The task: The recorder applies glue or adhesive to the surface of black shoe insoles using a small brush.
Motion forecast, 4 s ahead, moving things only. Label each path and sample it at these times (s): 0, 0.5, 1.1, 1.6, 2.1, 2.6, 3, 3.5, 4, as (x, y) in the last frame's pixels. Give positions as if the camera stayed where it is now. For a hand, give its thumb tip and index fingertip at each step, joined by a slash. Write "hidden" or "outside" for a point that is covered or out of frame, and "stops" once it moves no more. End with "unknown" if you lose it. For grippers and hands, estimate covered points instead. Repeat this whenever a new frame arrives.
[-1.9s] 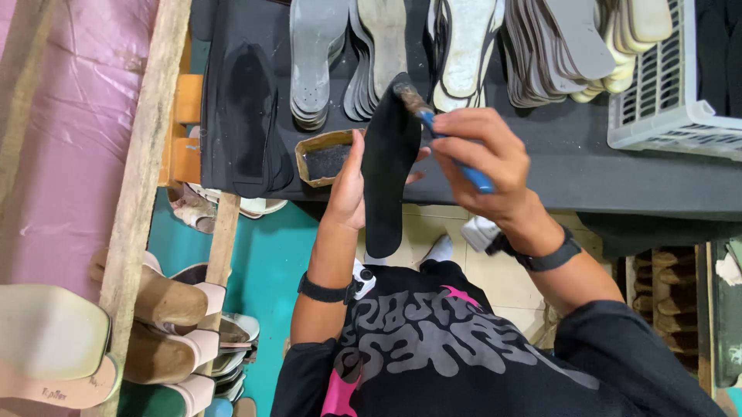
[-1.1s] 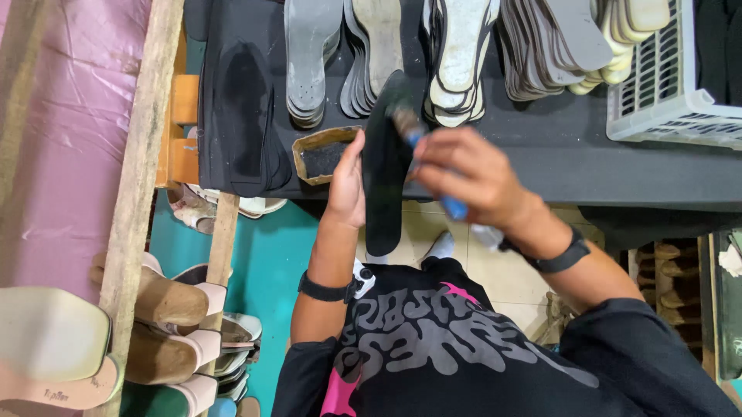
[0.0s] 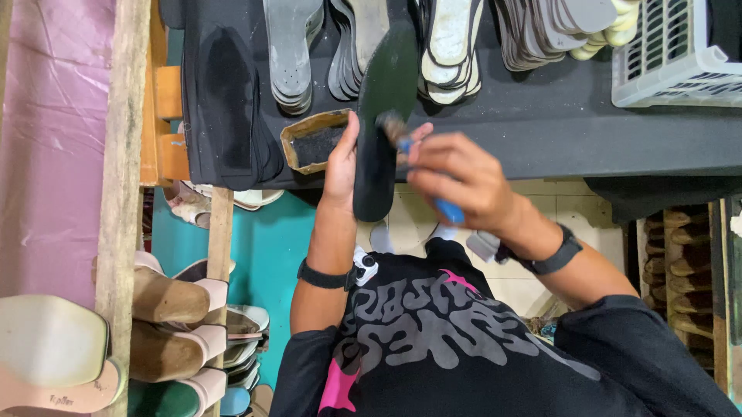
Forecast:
blue-handled glue brush: (420, 166) (458, 173) (449, 187) (452, 185) (380, 205) (408, 164) (497, 196) (619, 247) (665, 257)
black insole with rounded heel: (381, 123) (397, 110) (387, 98) (375, 113) (365, 136) (367, 140) (424, 134) (544, 116) (590, 126)
left hand: (351, 112)/(404, 110) (361, 101)/(415, 91) (348, 86)/(402, 75) (337, 110)/(376, 89) (287, 140)/(363, 110) (316, 136)/(368, 111) (393, 132)/(427, 106) (522, 113)/(541, 86) (573, 121)/(587, 96)
right hand: (419, 182)/(415, 175) (448, 185)/(453, 178) (440, 195)/(445, 189) (445, 191)/(449, 188) (386, 229)/(371, 216) (409, 177)/(402, 174) (495, 204)/(500, 200) (622, 258)/(633, 256) (681, 286)/(683, 268)

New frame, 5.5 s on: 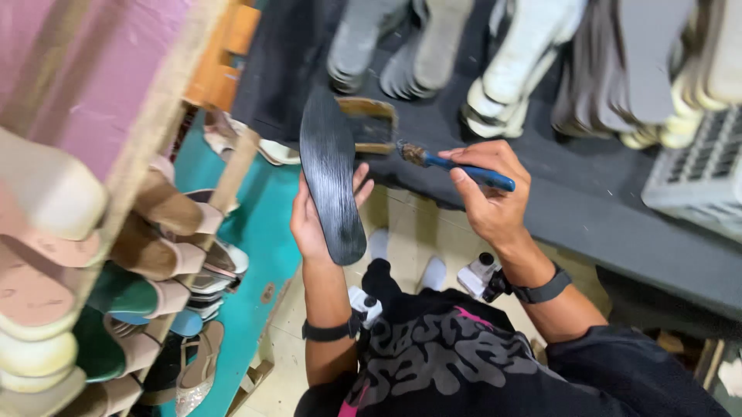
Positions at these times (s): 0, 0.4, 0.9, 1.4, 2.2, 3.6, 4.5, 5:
blue-handled glue brush: (454, 166) (366, 117) (365, 132) stops
black insole with rounded heel: (330, 176) (273, 147) (344, 104) (558, 176) outside (730, 114) hidden hidden
left hand: (300, 179)/(323, 151) (252, 154)/(261, 125) (317, 105)/(337, 77) (546, 151)/(565, 137) outside (634, 61)/(653, 61) (386, 208)/(395, 196) (256, 174)/(264, 166)
right hand: (453, 170)/(457, 161) (365, 144)/(346, 123) (390, 175)/(376, 140) (602, 208)/(620, 184) outside outside outside (463, 175)/(458, 163)

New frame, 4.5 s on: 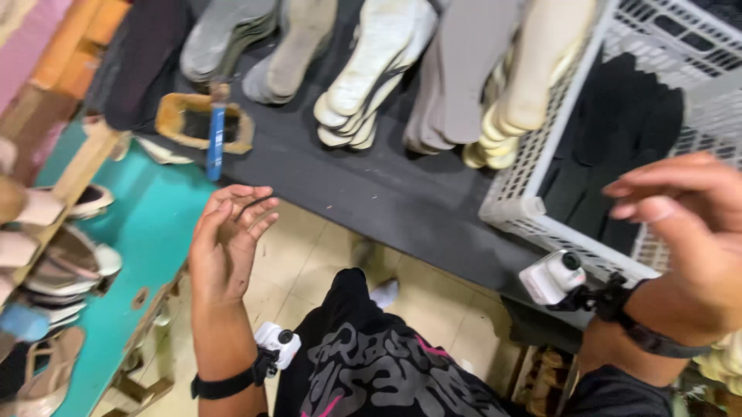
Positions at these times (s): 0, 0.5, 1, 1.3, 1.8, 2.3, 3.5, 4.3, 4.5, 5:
blue-handled glue brush: (217, 132) (217, 132) (217, 132) (181, 128) (194, 124) (191, 127) (166, 129) (74, 76) (73, 95) (85, 75)
black insole with square-cut heel: (147, 58) (147, 58) (147, 58) (164, 70) (166, 68) (124, 92) (131, 119) (151, 127) (160, 134) (151, 131)
left hand: (228, 203)/(245, 191) (109, 162)/(124, 155) (146, 105)/(115, 85) (159, 102)/(126, 85) (157, 93)/(141, 94) (115, 127)/(97, 67) (57, 99)/(129, 95) (83, 101)/(153, 101) (100, 104)/(165, 107) (84, 96)/(147, 93)
right hand: (651, 198)/(642, 189) (323, 175)/(321, 163) (203, 136)/(206, 124) (200, 174)/(166, 148) (198, 151)/(183, 134) (193, 136)/(188, 126) (167, 138)/(164, 130) (87, 94)/(63, 77) (89, 117)/(60, 101) (93, 90)/(77, 74)

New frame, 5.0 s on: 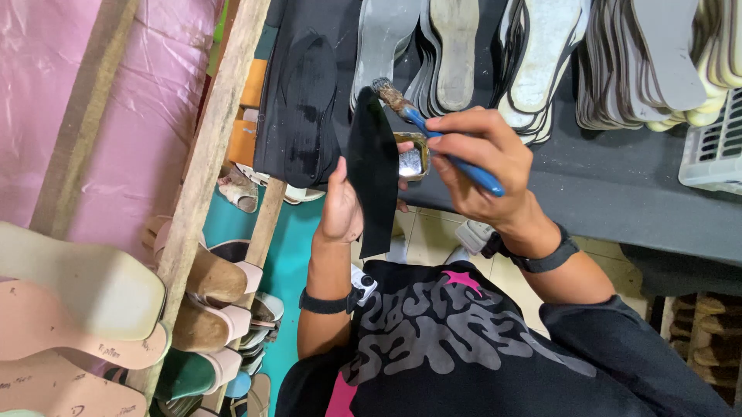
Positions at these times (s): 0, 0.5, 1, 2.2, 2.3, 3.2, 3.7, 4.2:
blue-handled glue brush: (438, 138) (395, 187) (386, 229) (426, 208) (440, 169) (441, 205) (428, 140) (427, 217)
black insole with square-cut heel: (373, 171) (368, 167) (353, 165) (369, 165) (372, 165) (379, 154) (388, 160) (380, 140)
left hand: (337, 152)/(391, 134) (322, 154)/(391, 134) (287, 158)/(367, 123) (322, 143)/(386, 123) (329, 140)/(399, 129) (334, 130)/(395, 109) (352, 136)/(402, 121) (340, 109)/(396, 94)
right hand: (431, 151)/(436, 139) (397, 213)/(387, 197) (392, 256)/(385, 243) (443, 224)/(422, 214) (444, 184)/(432, 171) (438, 217)/(435, 206) (429, 169)/(421, 150) (434, 232)/(420, 226)

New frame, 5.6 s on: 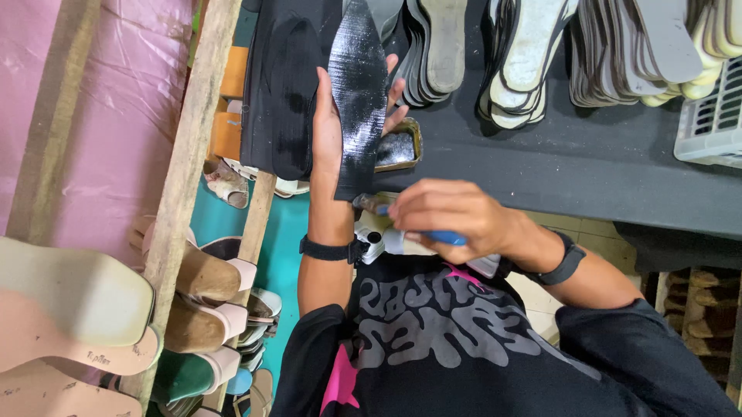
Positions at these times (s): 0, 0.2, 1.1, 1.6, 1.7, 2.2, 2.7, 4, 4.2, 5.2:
blue-handled glue brush: (412, 221) (431, 176) (409, 176) (415, 190) (402, 181) (430, 151) (414, 193) (390, 127) (387, 120) (387, 120)
black insole with square-cut heel: (359, 98) (363, 97) (374, 91) (358, 87) (361, 87) (354, 90) (337, 92) (411, 138) (491, 138) outside
left hand: (316, 70)/(378, 52) (321, 63)/(383, 47) (334, 56)/(392, 40) (318, 56)/(376, 37) (319, 53)/(376, 36) (313, 57)/(375, 37) (292, 62)/(352, 43) (376, 105)/(427, 91) (472, 98)/(506, 97) outside
right hand: (415, 234)/(404, 229) (425, 188)/(423, 178) (413, 194)/(404, 181) (402, 196)/(402, 188) (400, 197)/(392, 185) (415, 156)/(416, 147) (408, 201)/(407, 194) (520, 181)/(513, 163) (616, 187)/(617, 171) outside

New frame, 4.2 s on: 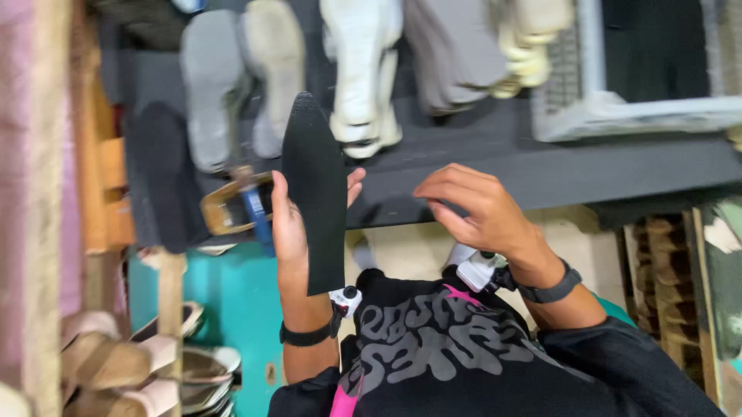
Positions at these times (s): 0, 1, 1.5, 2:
black insole with square-cut heel: (317, 193) outside outside outside
left hand: (273, 171)/(322, 150) (696, 69)/(732, 81) (709, 51)/(708, 45) (654, 25)/(659, 30)
right hand: (436, 205)/(423, 195) outside unknown

